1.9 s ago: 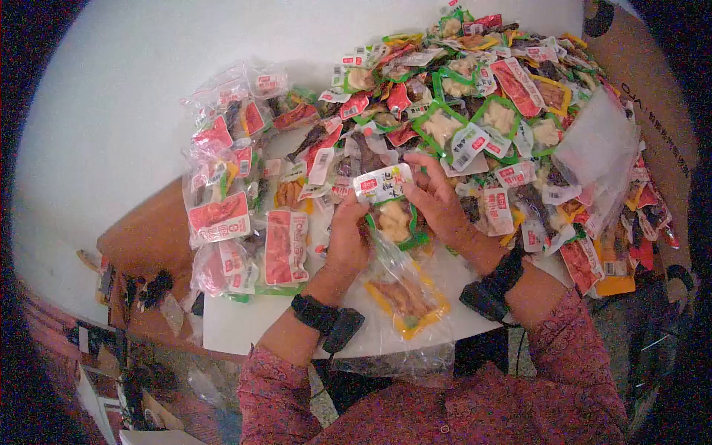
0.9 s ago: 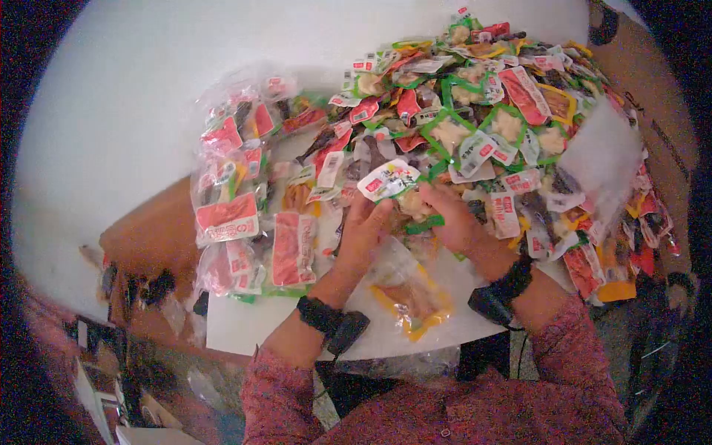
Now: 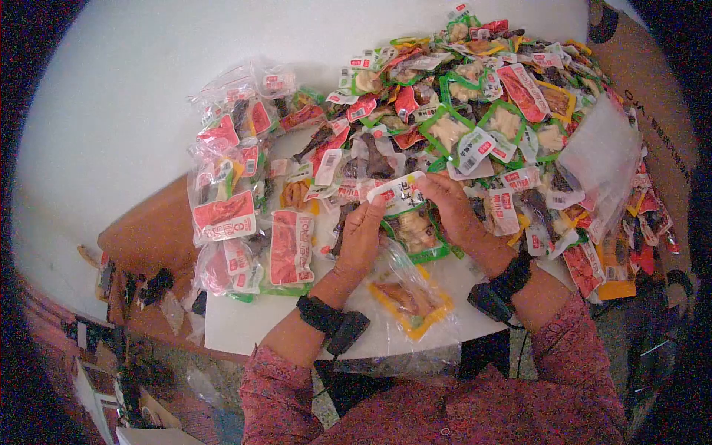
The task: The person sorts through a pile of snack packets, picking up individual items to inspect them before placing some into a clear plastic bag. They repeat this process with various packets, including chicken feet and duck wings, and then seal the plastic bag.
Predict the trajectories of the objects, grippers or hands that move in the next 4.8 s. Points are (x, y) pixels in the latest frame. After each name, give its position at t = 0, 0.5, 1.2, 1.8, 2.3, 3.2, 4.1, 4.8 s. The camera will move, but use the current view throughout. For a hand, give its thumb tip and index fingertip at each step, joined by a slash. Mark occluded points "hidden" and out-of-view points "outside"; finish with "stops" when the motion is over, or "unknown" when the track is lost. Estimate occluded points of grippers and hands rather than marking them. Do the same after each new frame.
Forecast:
green pickled-pepper snack packet: (408, 218) (409, 219) (411, 211) (409, 209) (411, 211) (422, 187) (412, 329) (414, 332)
left hand: (379, 200)/(392, 205) (376, 197)/(396, 205) (418, 232)/(416, 209) (419, 232)/(416, 209) (416, 229)/(417, 209) (403, 222)/(397, 205) (397, 215)/(393, 213) (429, 263)/(429, 256)
right hand: (420, 183)/(411, 188) (422, 184)/(414, 187) (434, 175)/(422, 177) (430, 178)/(423, 175) (424, 184)/(416, 178) (447, 166)/(444, 152) (412, 209)/(406, 212) (425, 178)/(425, 180)

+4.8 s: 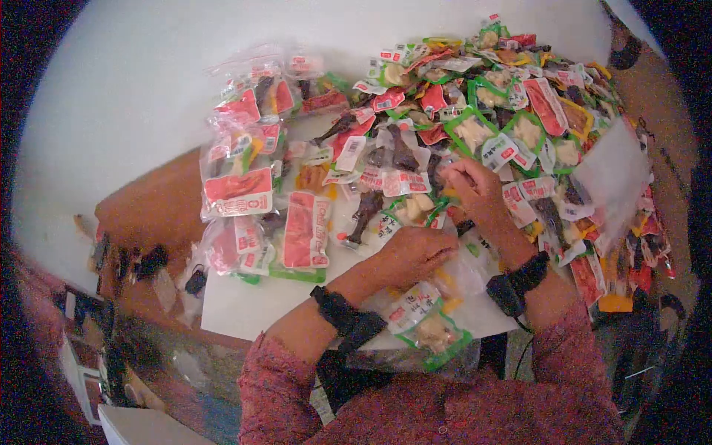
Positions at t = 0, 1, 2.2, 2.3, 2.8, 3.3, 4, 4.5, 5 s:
clear plastic zip bag: (436, 298) (432, 296) (436, 299) (434, 294) (416, 255) (421, 262) (430, 277) (427, 284) (424, 286)
green pickled-pepper snack packet: (429, 326) (430, 329) (428, 342) (429, 342) (430, 303) (439, 302) (445, 305) (446, 313) (443, 313)
green chicken wing tip packet: (479, 138) (479, 138) (479, 138) (479, 138) (481, 138) (476, 136) (465, 217) (429, 217) (426, 225)
left hand: (451, 257)/(450, 251) (441, 235)/(435, 233) (440, 243)/(439, 238) (438, 237)/(437, 233) (374, 169)/(378, 179) (393, 176)/(402, 172) (418, 191)/(439, 199) (419, 199)/(423, 189) (421, 201)/(422, 192)
right hand: (454, 174)/(452, 176) (451, 172)/(448, 176) (451, 178)/(450, 177) (446, 184)/(446, 182) (494, 155)/(499, 145) (490, 155)/(495, 138) (486, 167)/(486, 183) (446, 188)/(436, 183) (435, 198)/(428, 193)

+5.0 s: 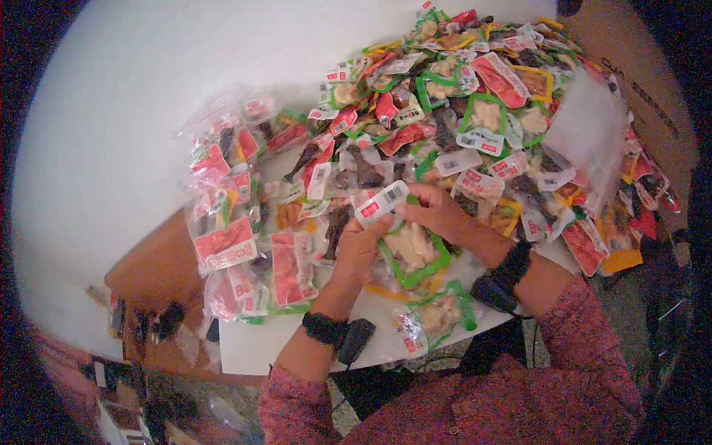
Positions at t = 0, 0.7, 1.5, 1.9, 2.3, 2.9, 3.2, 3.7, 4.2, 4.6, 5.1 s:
green chicken wing tip packet: (404, 235) (407, 238) (406, 237) (405, 237) (406, 238) (405, 237) (406, 237) (407, 237) (410, 221) (410, 215) (411, 213)
left hand: (387, 216)/(387, 207) (368, 207)/(383, 204) (382, 212)/(390, 204) (386, 213)/(391, 208) (365, 207)/(380, 202) (382, 223)/(386, 213) (383, 223)/(386, 210) (373, 207)/(386, 200) (387, 219)/(394, 209) (393, 229)/(399, 212) (398, 233)/(403, 208)
right hand: (399, 209)/(394, 206) (397, 212)/(388, 201) (400, 212)/(392, 200) (398, 211)/(390, 200) (399, 211)/(389, 199) (400, 206)/(390, 201) (403, 198)/(394, 197) (404, 197)/(393, 198) (417, 178)/(408, 180) (421, 176)/(411, 180) (423, 173)/(414, 179)

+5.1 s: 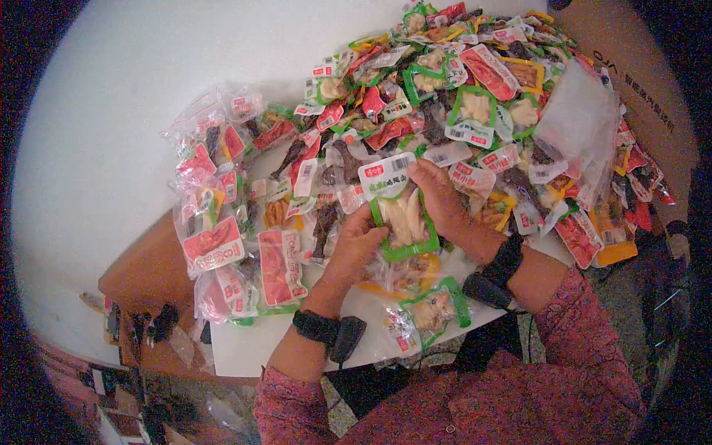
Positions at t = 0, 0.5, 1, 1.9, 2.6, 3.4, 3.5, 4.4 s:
green chicken wing tip packet: (399, 208) (395, 199) (391, 190) (390, 189) (391, 188) (399, 218) (398, 217) (398, 155)
left hand: (387, 229)/(391, 203) (384, 219)/(387, 203) (390, 223)/(384, 194) (383, 234)/(380, 191) (385, 230)/(379, 188) (382, 227)/(396, 208) (382, 223)/(395, 208) (367, 211)/(367, 202)
right hand: (411, 168)/(402, 173) (403, 175)/(395, 172) (399, 181)/(394, 180) (401, 181)/(395, 179) (402, 179)/(394, 176) (406, 175)/(383, 169) (406, 184)/(387, 173) (428, 147)/(423, 141)

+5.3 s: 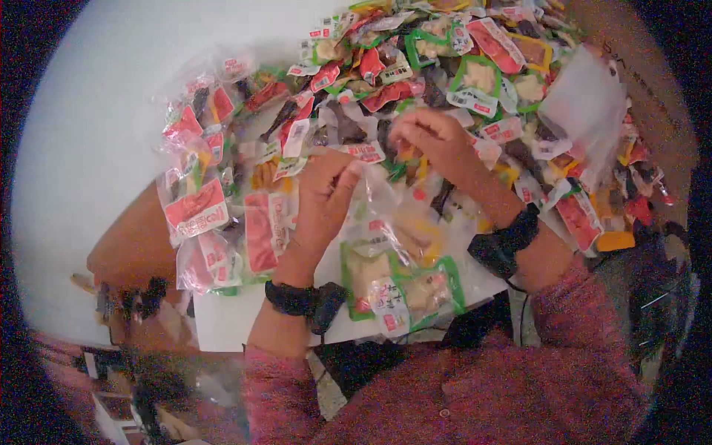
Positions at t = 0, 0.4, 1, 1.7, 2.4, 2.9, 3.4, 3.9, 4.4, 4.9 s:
clear plastic zip bag: (392, 250) (393, 252) (392, 256) (393, 255) (398, 269) (398, 267) (396, 272) stops
clear duck leg packet with red label: (445, 191) (445, 191) (450, 183) (439, 169) (408, 206) (372, 190) (405, 197) (406, 198) (399, 200) (397, 193)
left hand: (353, 165)/(351, 166) (348, 166)/(365, 174) (337, 155)/(356, 169) (361, 170)/(363, 177) (383, 191)/(394, 187) (353, 165)/(379, 163) (372, 181)/(382, 202) (375, 172)/(389, 181) (350, 163)/(372, 172) (365, 167)/(375, 177)
right hand: (402, 136)/(397, 145) (454, 124)/(462, 122) (457, 153)/(462, 137) (444, 120)/(450, 114) (406, 146)/(404, 147) (388, 155)/(384, 163) (394, 147)/(386, 149) (395, 149)/(386, 153) (392, 151)/(382, 153) (396, 139)/(389, 144)

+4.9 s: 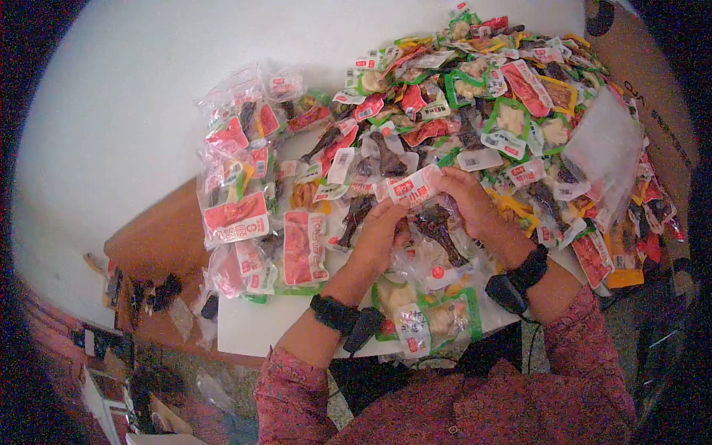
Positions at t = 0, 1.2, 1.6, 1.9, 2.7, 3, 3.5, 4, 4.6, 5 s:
clear duck leg packet with red label: (432, 225) (431, 223) (431, 224) (431, 224) (433, 223) (434, 214) (411, 224) (429, 224) stops
left hand: (406, 199)/(413, 208) (390, 191)/(405, 200) (388, 190)/(405, 201) (387, 191)/(404, 199) (387, 188)/(404, 199) (417, 206)/(424, 211) (410, 206)/(425, 217) (403, 196)/(423, 202) (411, 202)/(427, 207) (409, 199)/(427, 203)
right hand: (435, 176)/(427, 179) (435, 175)/(428, 181) (434, 176)/(428, 180) (434, 176)/(427, 179) (434, 174)/(427, 179) (444, 167)/(435, 166) (432, 183)/(413, 167) (442, 170)/(436, 171) (444, 170)/(442, 176) (445, 167)/(442, 174)

